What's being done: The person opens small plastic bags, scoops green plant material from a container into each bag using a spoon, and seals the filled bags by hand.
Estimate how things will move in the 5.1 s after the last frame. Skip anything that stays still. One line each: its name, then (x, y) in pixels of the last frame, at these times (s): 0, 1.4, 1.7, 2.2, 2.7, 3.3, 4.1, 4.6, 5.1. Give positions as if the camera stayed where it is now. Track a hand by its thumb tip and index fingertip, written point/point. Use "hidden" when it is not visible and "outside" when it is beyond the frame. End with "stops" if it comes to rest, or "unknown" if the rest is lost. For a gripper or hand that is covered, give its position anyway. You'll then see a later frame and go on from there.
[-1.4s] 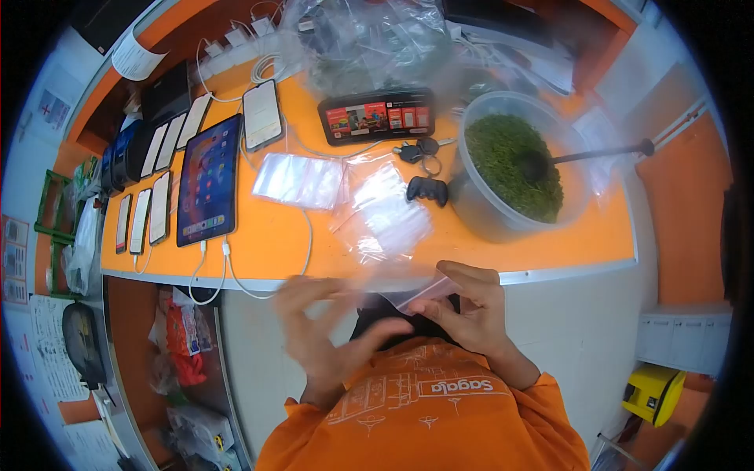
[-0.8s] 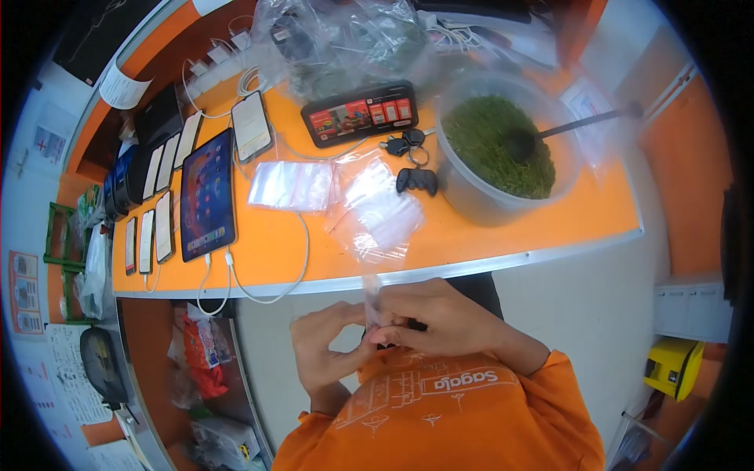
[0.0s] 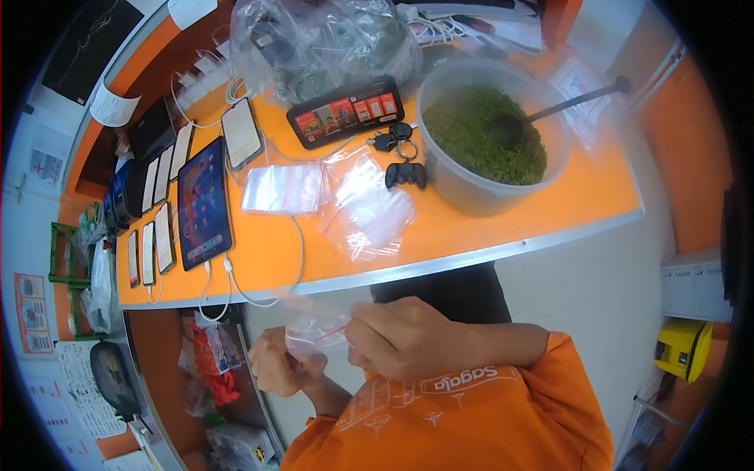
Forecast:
small clear zip bag: (313, 330) (408, 282) (453, 289) (387, 229) (356, 215) (354, 205) (492, 55) (495, 68) (484, 94)
long black spoon: (558, 108) (558, 108) (558, 108) (559, 101) (561, 121) (553, 111) (597, 37) (604, 60) (598, 46)
left hand: (303, 331)/(287, 331) (419, 283)/(391, 285) (455, 274)/(456, 274) (405, 238)/(369, 205) (384, 210)/(349, 183) (387, 192)/(353, 159) (512, 85)/(491, 33) (530, 101)/(517, 64) (510, 80)/(510, 50)
right hand: (358, 344)/(368, 336) (429, 267)/(449, 256) (451, 292)/(470, 254) (575, 71)/(567, 77) (565, 97)/(552, 98) (593, 74)/(571, 92) (653, 31)/(628, 35) (653, 70)/(630, 59) (668, 58)/(642, 55)

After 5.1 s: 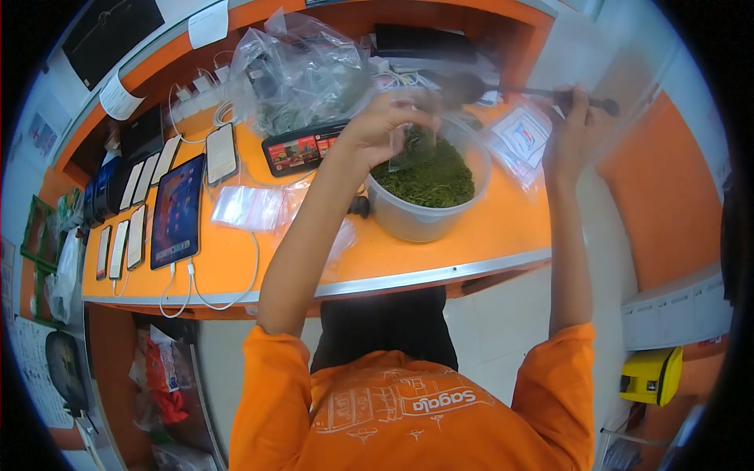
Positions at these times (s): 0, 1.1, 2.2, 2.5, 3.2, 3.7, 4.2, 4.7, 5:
small clear zip bag: (413, 135) (418, 136) (442, 140) (436, 136) (434, 133) (421, 130) (418, 129) (430, 125) (436, 129)
long black spoon: (527, 91) (483, 147) stops
left hand: (434, 123)/(440, 99) (422, 155)/(450, 110) (436, 141)/(440, 113) (436, 118)/(430, 117) (425, 109)/(422, 105) (411, 104)/(408, 105) (416, 106)/(411, 105) (427, 111)/(422, 107) (430, 114)/(427, 108)
right hand: (583, 85)/(558, 90) (446, 124)/(438, 108) (479, 122)/(477, 115) (460, 146)/(469, 146) (472, 114)/(470, 118) (454, 134)/(461, 133) (449, 130)/(458, 133) stops

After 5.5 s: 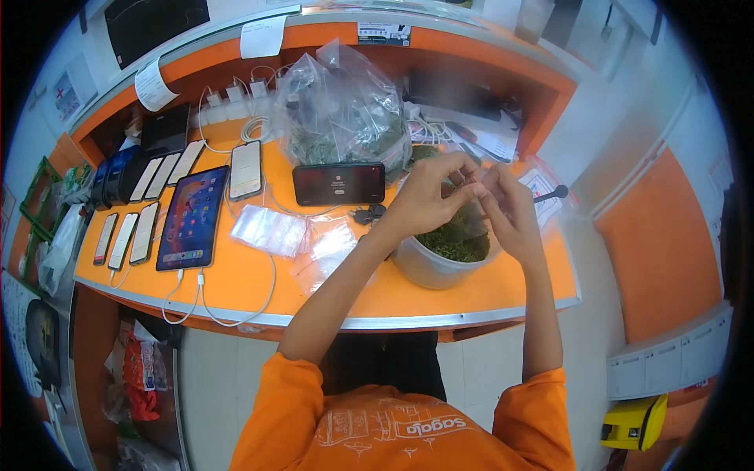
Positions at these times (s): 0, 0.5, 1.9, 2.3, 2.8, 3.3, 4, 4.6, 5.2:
small clear zip bag: (471, 203) (476, 203) (487, 209) (485, 214) (478, 214) (468, 211) (467, 204) (406, 155) hidden
left hand: (476, 188)/(471, 182) (479, 188)/(474, 180) (357, 208)/(374, 196) (355, 209)/(372, 196) (393, 191)/(390, 175) (466, 194)/(458, 189) (463, 178)/(459, 173) (424, 152)/(411, 125) (378, 171)/(368, 157)
right hand: (478, 191)/(488, 195) (490, 193)/(495, 197) (515, 198)/(518, 212) (511, 202)/(514, 214) (503, 203)/(504, 212) (491, 208)/(497, 213) (494, 208)/(499, 216) (490, 220)/(489, 191) (476, 227)/(481, 191)

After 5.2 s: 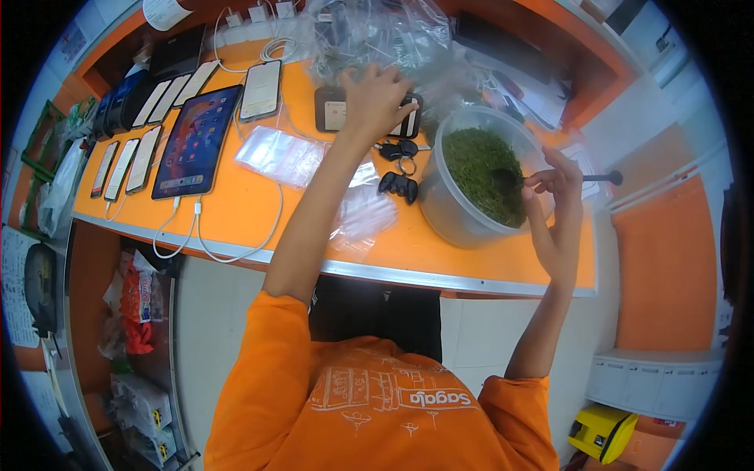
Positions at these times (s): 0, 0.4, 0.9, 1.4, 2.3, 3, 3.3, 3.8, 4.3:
left hand: (417, 104)/(407, 88) (411, 97)/(404, 83) (318, 112)/(326, 96) (298, 133)/(334, 101) (295, 137)/(323, 117) (299, 132)/(326, 107) (297, 137)/(330, 111) (326, 139)/(356, 127) (312, 131)/(346, 101)
right hand: (528, 191)/(543, 151) (530, 184)/(538, 154) (523, 184)/(524, 155) (512, 177)/(519, 148) (509, 179)/(516, 154) (513, 180)/(510, 168) stops

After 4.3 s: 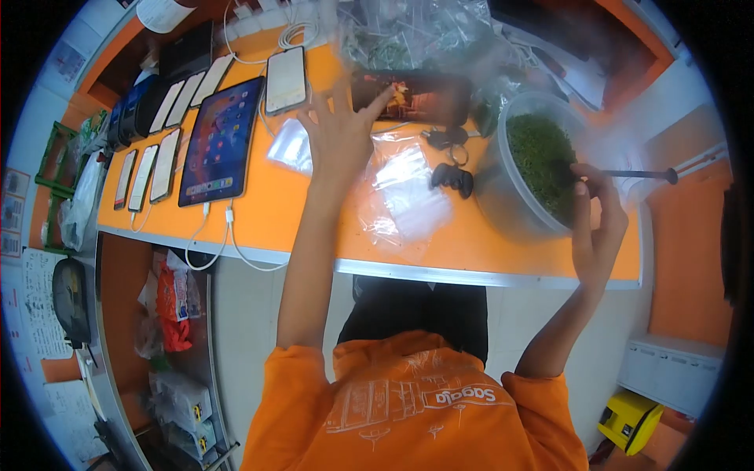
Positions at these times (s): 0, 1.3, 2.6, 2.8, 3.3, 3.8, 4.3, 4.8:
small clear zip bag: hidden (347, 240) (388, 283) (383, 299) (385, 295) (409, 283) (453, 270) (503, 286)
left hand: (352, 122)/(387, 87) (303, 227)/(277, 209) (392, 296)/(384, 307) (388, 301)/(377, 316) (368, 295)/(345, 303) (403, 263)/(408, 277) (435, 308)/(442, 325) (522, 265)/(531, 249)
right hand: (583, 184)/(580, 170) (398, 263)/(400, 261) (410, 323)/(426, 317) (413, 316)/(431, 318) (415, 321)/(442, 329) (417, 296)/(438, 299) (477, 269)/(507, 251) (587, 284)/(629, 247)

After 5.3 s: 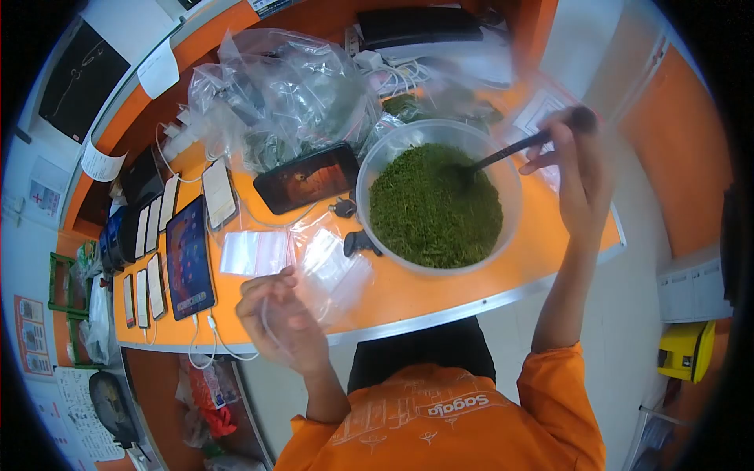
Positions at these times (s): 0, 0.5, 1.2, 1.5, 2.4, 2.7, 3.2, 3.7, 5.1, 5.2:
long black spoon: (518, 146) (511, 202) (503, 181) (499, 171) (555, 87) (551, 131) (521, 192) (524, 170) (513, 192) (513, 192)
small clear zip bag: (289, 318) (274, 284) (274, 289) (280, 286) (435, 136) (431, 137) (419, 182) (412, 176) (443, 180) (440, 177)
left hand: (300, 319)/(265, 285) (285, 270)/(259, 259) (295, 268)/(260, 264) (314, 257)/(273, 246) (447, 165)/(433, 106) (456, 166)/(444, 113) (458, 181)/(460, 137) (431, 174)/(456, 121) (446, 173)/(447, 165) (428, 155)/(432, 152)
right hand: (556, 126)/(543, 120) (562, 167)/(530, 171) (549, 124)/(527, 146) (541, 124)/(525, 138) (629, 64)/(602, 66) (593, 137)/(579, 124) (543, 300)/(558, 247) (583, 138)/(562, 140) (488, 145)/(490, 134) (488, 157)/(484, 139)

